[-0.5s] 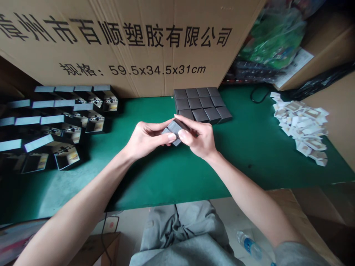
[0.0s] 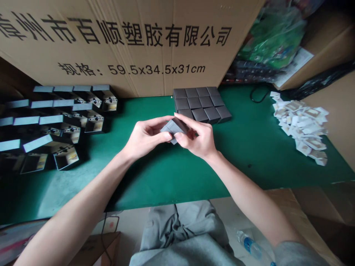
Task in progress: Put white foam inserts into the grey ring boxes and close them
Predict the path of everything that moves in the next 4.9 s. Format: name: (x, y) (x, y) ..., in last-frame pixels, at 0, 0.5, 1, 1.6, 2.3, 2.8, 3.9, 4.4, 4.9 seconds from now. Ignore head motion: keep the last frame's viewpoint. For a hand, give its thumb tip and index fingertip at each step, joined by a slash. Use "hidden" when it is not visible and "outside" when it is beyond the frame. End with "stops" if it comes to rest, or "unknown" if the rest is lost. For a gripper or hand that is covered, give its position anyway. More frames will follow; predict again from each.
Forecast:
grey ring box: (175, 129) (182, 120) (196, 110) (206, 118) (203, 129) stops
grey ring box: hidden (172, 136) (179, 135) (186, 134) (188, 132) stops
left hand: (174, 136)/(177, 120) (161, 115)/(170, 121) (174, 143)/(175, 140) (182, 148)/(186, 149) (183, 145)/(182, 140) (187, 141)/(178, 137) (188, 139)/(178, 135) (189, 139)/(177, 126) (190, 141)/(182, 112)
right hand: (175, 133)/(173, 116) (179, 128)/(183, 106) (192, 117)/(201, 95) (204, 129)/(208, 107) (202, 138)/(200, 128) (199, 135)/(202, 123) (199, 136)/(221, 106) (202, 137)/(223, 102) (202, 137)/(222, 101)

